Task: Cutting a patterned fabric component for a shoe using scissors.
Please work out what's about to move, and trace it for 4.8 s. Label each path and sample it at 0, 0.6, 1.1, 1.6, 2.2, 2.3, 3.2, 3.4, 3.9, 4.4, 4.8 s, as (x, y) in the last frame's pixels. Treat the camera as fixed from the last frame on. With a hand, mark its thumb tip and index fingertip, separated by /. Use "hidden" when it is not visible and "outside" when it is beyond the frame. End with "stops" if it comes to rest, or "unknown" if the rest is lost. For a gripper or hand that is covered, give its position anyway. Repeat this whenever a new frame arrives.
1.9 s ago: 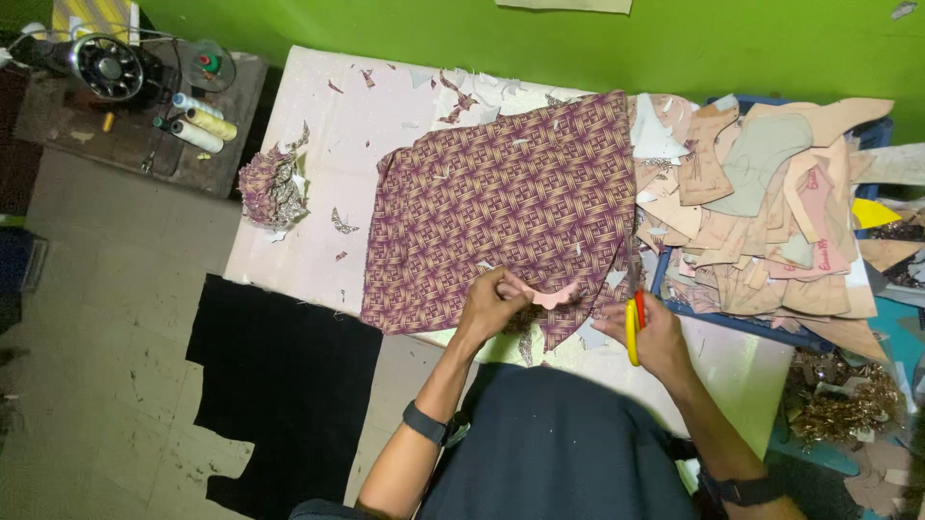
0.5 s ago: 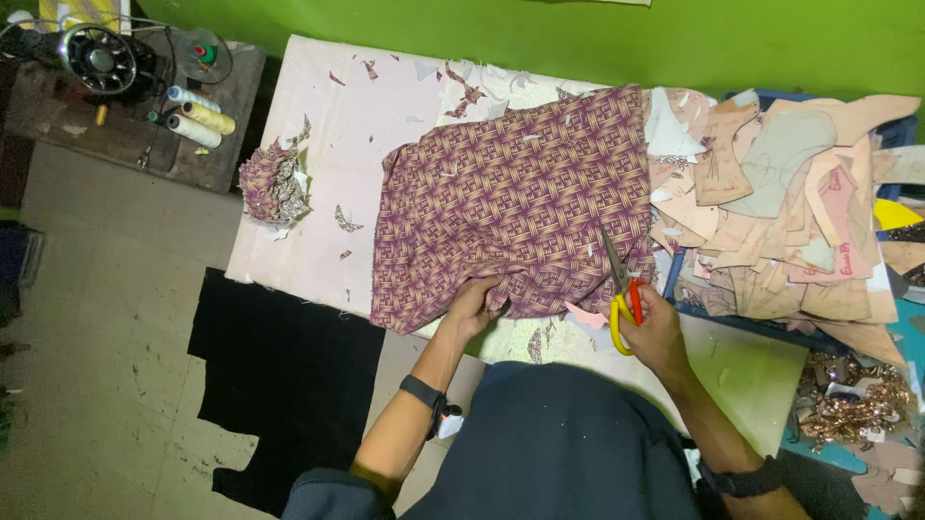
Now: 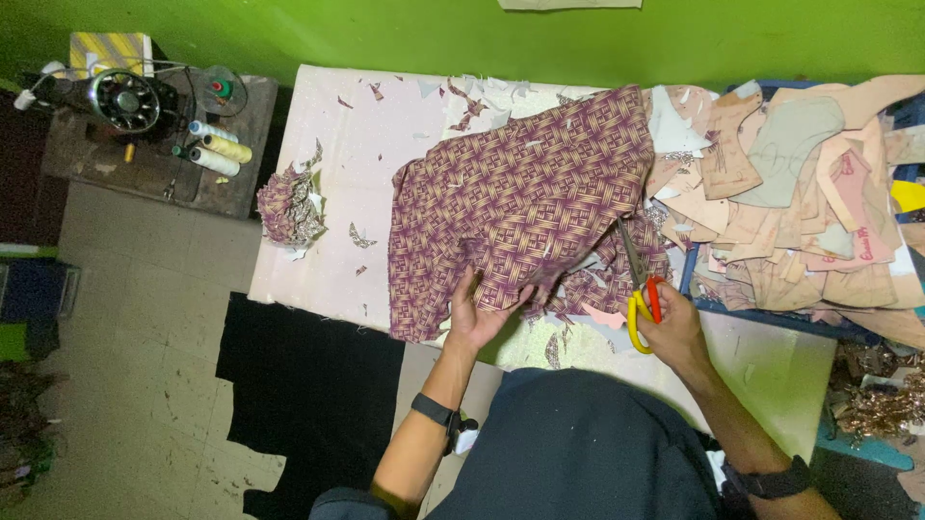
scissors with yellow and red handles: (640, 286) (630, 275) (632, 276) (629, 269) (620, 270) (617, 269) (577, 283) (579, 286) (581, 286) (612, 261) (678, 230)
purple and gold patterned fabric: (520, 214) (518, 209) (515, 211) (523, 209) (528, 226) (528, 227) (535, 219) (537, 218) (539, 218) (538, 212) (533, 219)
pink scalloped template: (604, 316) (604, 316) (604, 316) (604, 316) (581, 316) (577, 315) (549, 317) (552, 319) (554, 317) (551, 292) (565, 299)
left hand: (469, 266)/(500, 254) (523, 283)/(519, 262) (483, 260)/(497, 248) (471, 262)/(492, 252) (540, 307)/(546, 283) (548, 318)/(555, 300) (540, 323)/(547, 297) (527, 303)/(547, 295) (550, 317)/(553, 293) (539, 285)/(539, 256) (551, 288)/(548, 266)
right hand: (625, 310)/(635, 299) (623, 297)/(631, 290) (620, 298)/(633, 290) (618, 297)/(628, 282) (600, 304)/(613, 283) (597, 303)/(609, 282) (578, 310)/(590, 299) (578, 309)/(591, 299) (584, 310)/(597, 300) (608, 277)/(596, 296) (613, 276)/(638, 255)

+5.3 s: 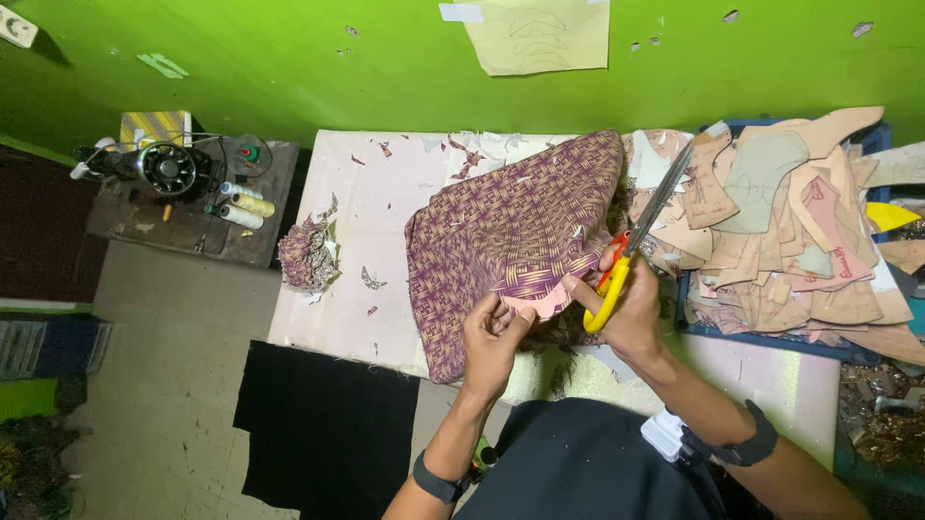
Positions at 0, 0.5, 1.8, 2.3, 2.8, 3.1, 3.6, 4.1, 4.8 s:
scissors with yellow and red handles: (626, 248) (623, 250) (614, 260) (620, 328) (592, 356) (589, 354) (585, 351) (583, 347) (590, 350)
pink scalloped template: (539, 305) (540, 308) (532, 312) (513, 300) (510, 298) (509, 303) (518, 310) (520, 313) (505, 309)
left hand: (531, 309)/(529, 287) (514, 306)/(527, 294) (535, 317)/(524, 287) (518, 305)/(505, 274) (514, 301)/(495, 266) (514, 307)/(491, 269) (519, 317)/(498, 279) (525, 320)/(505, 282) (509, 314)/(495, 273)
right hand: (569, 283)/(600, 267) (566, 282)/(599, 267) (560, 293)/(590, 279) (604, 345)/(614, 342) (604, 357)/(586, 395) (594, 357)/(569, 387) (584, 356)/(567, 380) (584, 349)/(568, 382) (597, 362)/(602, 395)

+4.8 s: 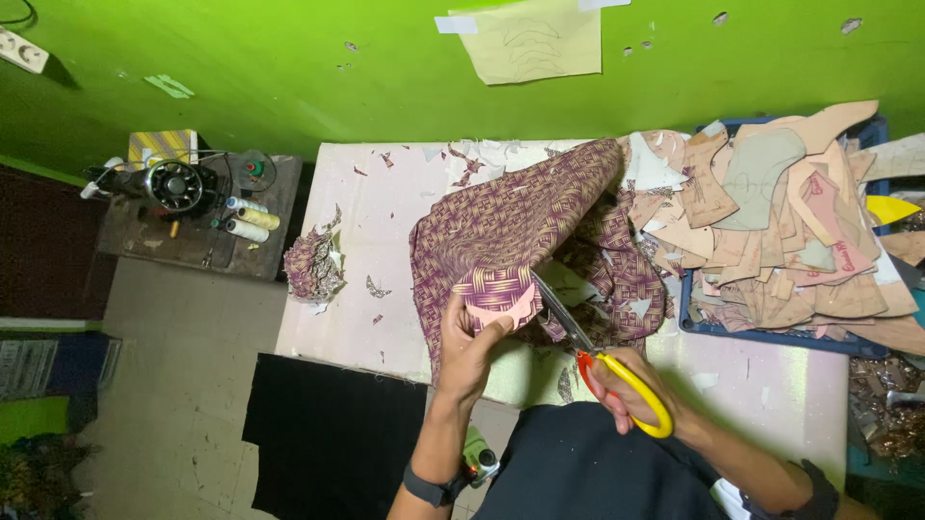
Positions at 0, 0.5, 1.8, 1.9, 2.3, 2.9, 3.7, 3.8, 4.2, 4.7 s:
scissors with yellow and red handles: (593, 352) (614, 358) (619, 356) (616, 356) (608, 354) (606, 355) (597, 360) (595, 358) (593, 360) (585, 363)
pink scalloped template: (506, 313) (506, 329) (514, 360) (515, 361) (520, 365) (518, 364) (531, 362) (534, 361) (541, 358) (546, 353)
left hand: (509, 318)/(495, 278) (499, 337)/(495, 278) (504, 365)/(516, 306) (510, 368)/(520, 305) (514, 375)/(527, 311) (511, 372)/(522, 305) (525, 374)/(525, 305) (526, 375)/(527, 308) (533, 371)/(527, 305) (544, 362)/(533, 302)
right hand: (600, 363)/(607, 397) (627, 378)/(638, 393) (637, 382)/(659, 371) (641, 384)/(657, 369) (634, 395)/(649, 367) (645, 399)/(647, 358) (633, 397)/(625, 376) (629, 395)/(617, 376) (636, 381)/(617, 378) (613, 391)/(605, 394)

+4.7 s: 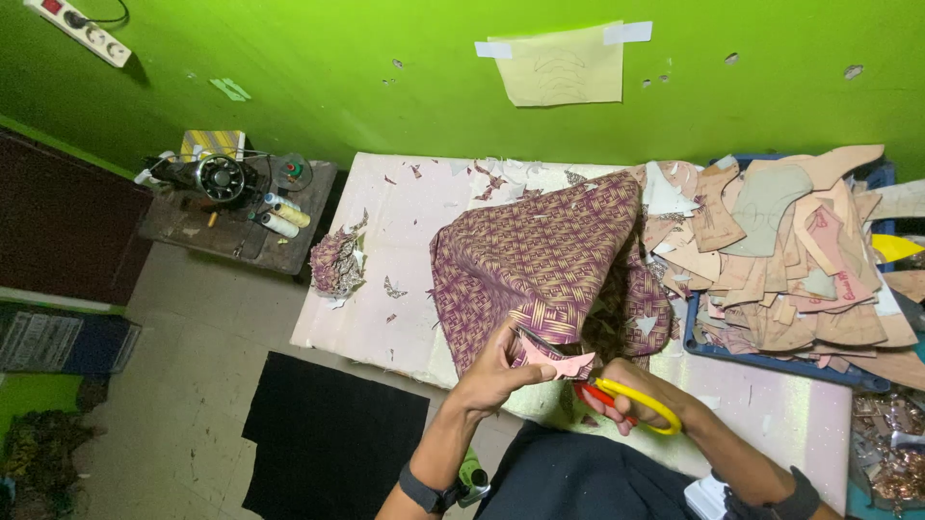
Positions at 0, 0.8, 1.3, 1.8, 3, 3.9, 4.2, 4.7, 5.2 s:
scissors with yellow and red handles: (593, 381) (612, 369) (597, 334) (516, 240) (444, 282) (452, 295) (449, 292) (480, 292) (501, 278)
purple and gold patterned fabric: (546, 269) (546, 279) (549, 292) stops
pink scalloped template: (555, 364) (506, 392) (439, 288) (428, 268) (382, 272) (373, 295) (373, 291) (386, 290) (394, 281)
left hand: (553, 372)/(547, 315) (499, 407)/(510, 364) (444, 300)/(427, 264) (416, 279)/(402, 231) (370, 273)/(380, 241) (350, 286)/(350, 265) (347, 280)/(347, 260) (348, 277)/(349, 259) (351, 261)/(352, 246)
right hand: (618, 410)/(610, 414) (648, 403)/(610, 402) (598, 361)/(585, 357) (464, 262)/(475, 246) (403, 275)/(414, 267) (407, 293)/(419, 279) (407, 289)/(416, 273) (434, 297)/(441, 274) (451, 286)/(457, 264)

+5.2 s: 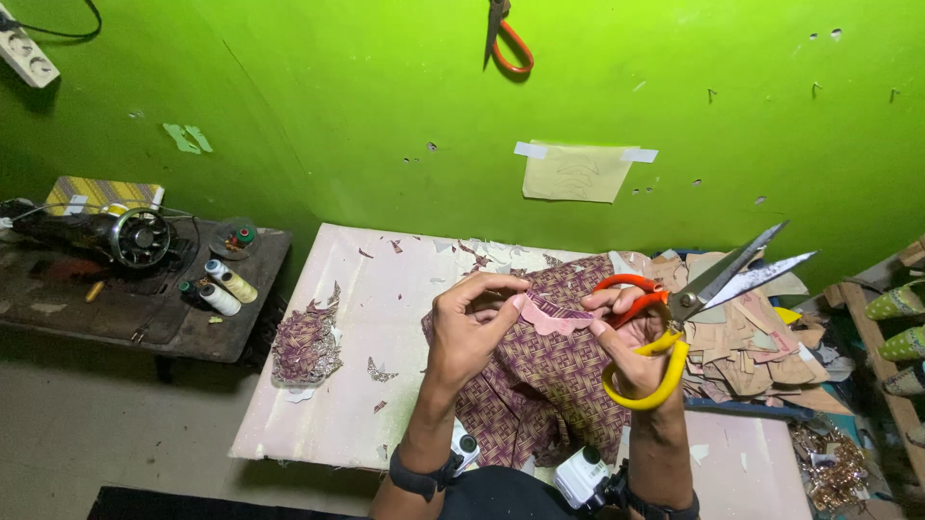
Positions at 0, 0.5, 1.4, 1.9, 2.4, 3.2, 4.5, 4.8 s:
scissors with yellow and red handles: (676, 315) (669, 310) (666, 308) (673, 309) (647, 299) (605, 304) (630, 301) (644, 297)
pink scalloped template: (554, 321) (552, 316) (555, 316) (563, 312) (566, 332) (554, 314) (560, 335) (555, 340)
left hand: (521, 299)/(525, 283) (522, 295)/(523, 279) (523, 294)/(525, 278) (532, 301)/(523, 269) (543, 330)/(541, 291) (547, 317)/(544, 302) (557, 349)/(559, 317) (549, 348)/(570, 323)
right hand: (595, 328)/(619, 305) (584, 330)/(612, 304) (588, 326)/(611, 304) (592, 316)/(621, 302) (587, 322)/(608, 306) (561, 328)/(580, 320) (579, 320)/(604, 308) (587, 320)/(611, 310)

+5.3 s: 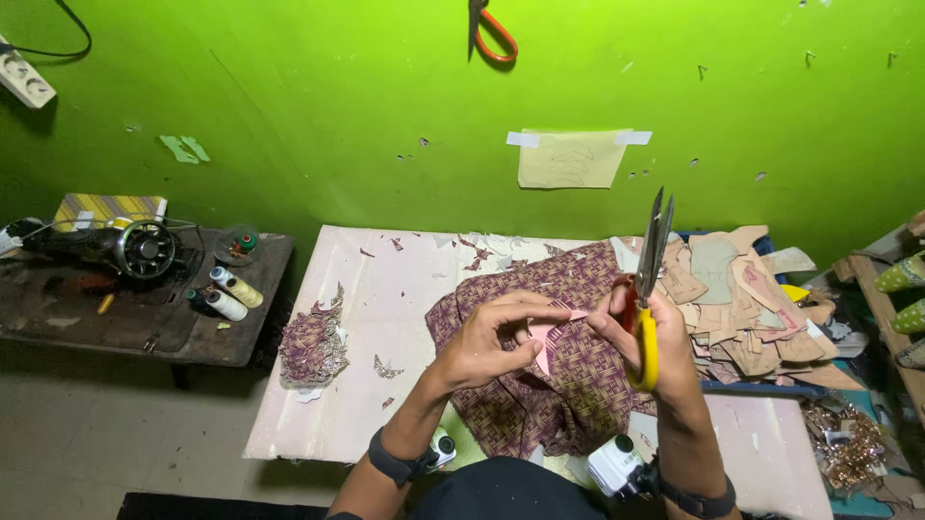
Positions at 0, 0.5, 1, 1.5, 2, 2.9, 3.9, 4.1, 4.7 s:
scissors with yellow and red handles: (643, 295) (600, 398) (571, 389) (570, 384) (571, 379) (568, 374) (567, 371) (567, 371) (570, 378)
pink scalloped template: (543, 334) (521, 294) (530, 302) (531, 302) (536, 296) (531, 299) (536, 303) (537, 303) (530, 301)
left hand: (538, 344)/(563, 313) (517, 310)/(533, 266) (526, 323)/(545, 276) (527, 324)/(546, 276) (530, 317)/(546, 267) (530, 319)/(543, 272) (532, 325)/(548, 277) (530, 326)/(550, 277) (525, 325)/(541, 278)
right hand: (595, 319)/(611, 311) (592, 407)/(576, 379) (561, 399)/(557, 388) (566, 396)/(559, 391) (568, 403)/(563, 400) (565, 400)/(551, 377) (565, 396)/(549, 366) (567, 396)/(555, 379) (572, 407)/(554, 385)

